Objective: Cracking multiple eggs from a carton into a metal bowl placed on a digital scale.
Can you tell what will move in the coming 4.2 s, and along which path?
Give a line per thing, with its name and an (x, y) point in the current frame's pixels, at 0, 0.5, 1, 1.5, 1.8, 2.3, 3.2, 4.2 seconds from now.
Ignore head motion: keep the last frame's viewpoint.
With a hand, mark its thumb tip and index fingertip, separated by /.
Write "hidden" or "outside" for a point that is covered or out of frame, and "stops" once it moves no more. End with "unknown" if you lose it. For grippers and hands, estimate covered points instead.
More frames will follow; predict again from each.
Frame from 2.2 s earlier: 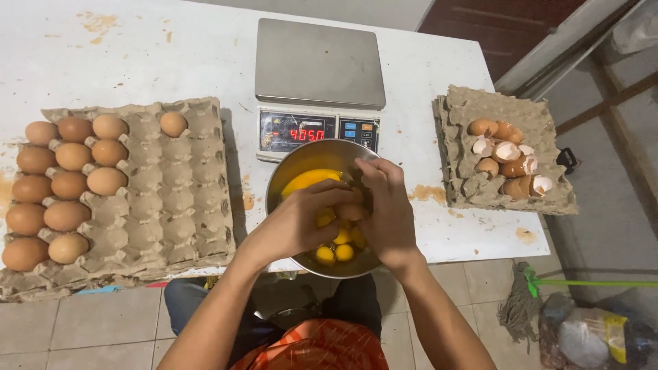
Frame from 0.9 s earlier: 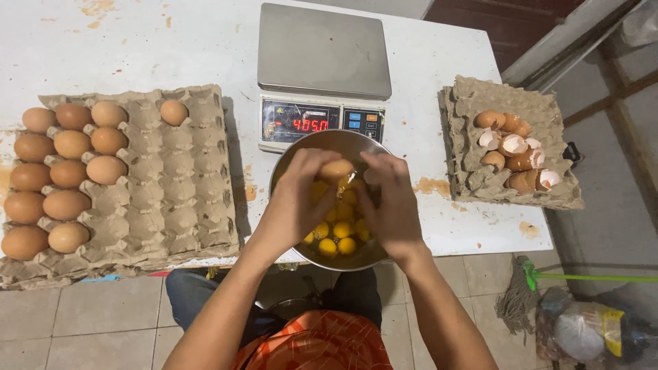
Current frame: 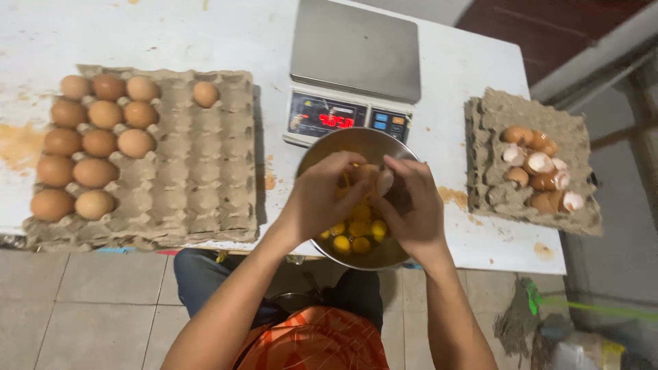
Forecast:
brown egg: (372, 180) (370, 182) (374, 186) (508, 167) (591, 184) (587, 183) (577, 182) (577, 182)
light brown egg: (94, 205) (94, 205) (94, 205) (91, 201) (89, 198) (86, 194) (383, 238) (444, 196)
left hand: (370, 183)/(366, 160) (364, 191)/(366, 166) (362, 179)/(359, 166) (372, 185)/(371, 160) (340, 177)/(347, 159) (100, 202)/(51, 186) (397, 261)/(400, 212) (361, 204)/(359, 169)
right hand: (374, 196)/(386, 156) (368, 200)/(372, 162) (367, 199)/(370, 167) (496, 171)/(520, 159) (586, 178)/(606, 178) (516, 182)/(525, 171) (382, 255)/(393, 223) (436, 200)/(443, 173)

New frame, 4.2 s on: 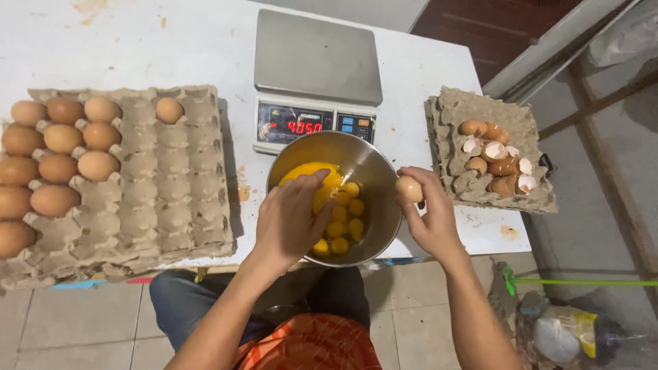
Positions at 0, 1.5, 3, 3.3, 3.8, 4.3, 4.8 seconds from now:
light brown egg: (408, 190) (348, 181) (351, 193) (344, 177) (338, 187) (525, 148) (501, 153)
left hand: (331, 205)/(325, 172) (332, 189)/(345, 164) (336, 208)/(366, 189) (327, 187)/(347, 171) (329, 192)/(349, 158) (343, 189)/(347, 166) (259, 163)/(268, 151)
right hand: (400, 194)/(404, 168) (365, 184)/(348, 161) (354, 193)/(358, 157) (348, 190)/(353, 159) (338, 204)/(344, 168) (522, 140)/(534, 134) (430, 141)/(433, 125)

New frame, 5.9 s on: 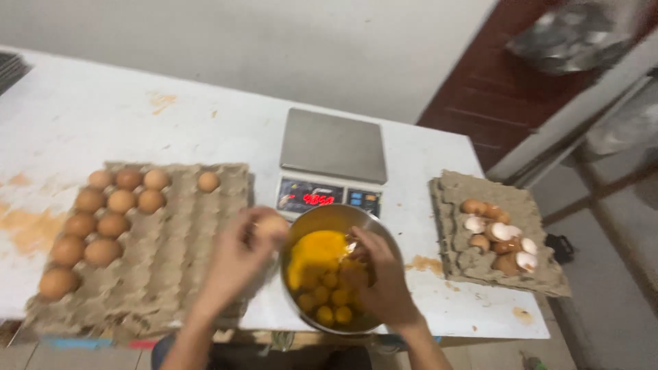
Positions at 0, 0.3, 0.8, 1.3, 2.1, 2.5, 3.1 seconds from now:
pale brown egg: (270, 227) (384, 268) (437, 247) (392, 249) (353, 240) (353, 246) (359, 241)
left hand: (277, 234)/(276, 214) (370, 277)/(374, 223) (352, 255)/(353, 232) (352, 257)/(357, 231) (346, 259)/(362, 228) (345, 259)/(359, 234) (347, 249)/(357, 229)
right hand: (345, 265)/(352, 228) (380, 275)/(384, 252) (426, 255)/(442, 227) (391, 252)/(392, 225) (346, 250)/(350, 227) (356, 260)/(352, 236) (386, 240)/(365, 228)

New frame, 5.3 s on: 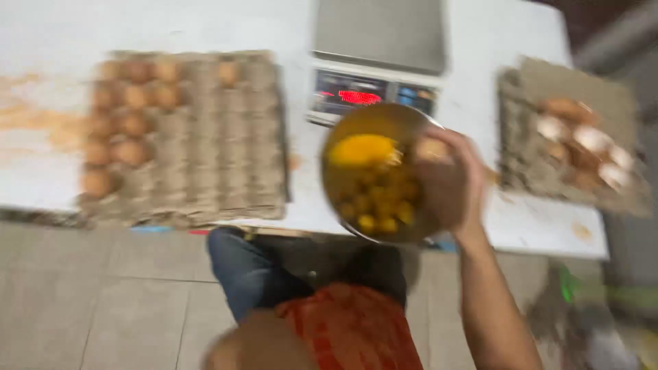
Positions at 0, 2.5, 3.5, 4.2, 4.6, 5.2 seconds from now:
pale brown egg: (432, 152) hidden hidden (625, 131) (596, 134) (583, 123)
left hand: (328, 343)/(234, 278) (262, 356)/(264, 356) (214, 249)/(212, 244) (307, 265)/(302, 256) (300, 263)/(288, 258) (288, 247)/(295, 231)

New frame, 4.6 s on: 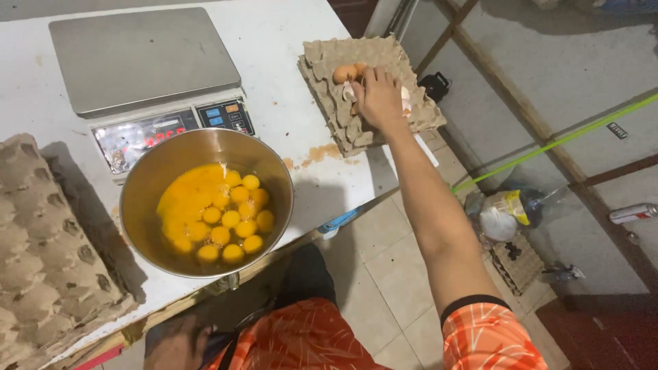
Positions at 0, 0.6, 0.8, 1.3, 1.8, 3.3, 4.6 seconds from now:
darker brown egg: hidden hidden hidden outside outside (283, 163) (203, 193)
left hand: (209, 329)/(195, 332) (165, 333)/(167, 309) (101, 329)/(107, 309) outside outside (201, 213)/(186, 179) (206, 212)/(204, 177)
right hand: (354, 82)/(362, 72) (203, 251)/(181, 232) (201, 233)/(189, 220) (201, 234)/(176, 226) (196, 230)/(171, 222) (280, 173)/(271, 141) (211, 205)/(194, 178)

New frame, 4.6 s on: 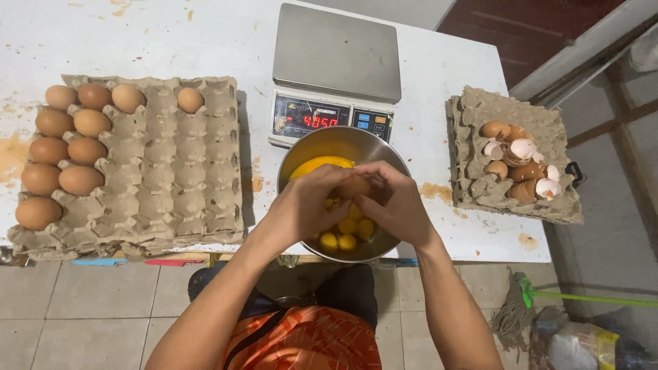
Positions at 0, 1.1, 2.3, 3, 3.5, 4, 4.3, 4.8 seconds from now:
darker brown egg: (353, 187) (352, 181) (361, 190) (355, 170) (353, 187) (526, 148) (525, 161) (488, 168)
left hand: (347, 204)/(360, 175) (346, 179)/(353, 166) (350, 215)/(368, 191) (342, 173)/(338, 148) (349, 200)/(351, 188) (341, 186)/(347, 150) (344, 185)/(346, 157) (346, 181)/(346, 160)
right hand: (351, 200)/(349, 171) (385, 174)/(363, 167) (373, 192)/(372, 154) (368, 180)/(389, 147) (358, 202)/(360, 155) (523, 131)/(548, 137) (517, 148)/(541, 146) (408, 207)/(380, 178)

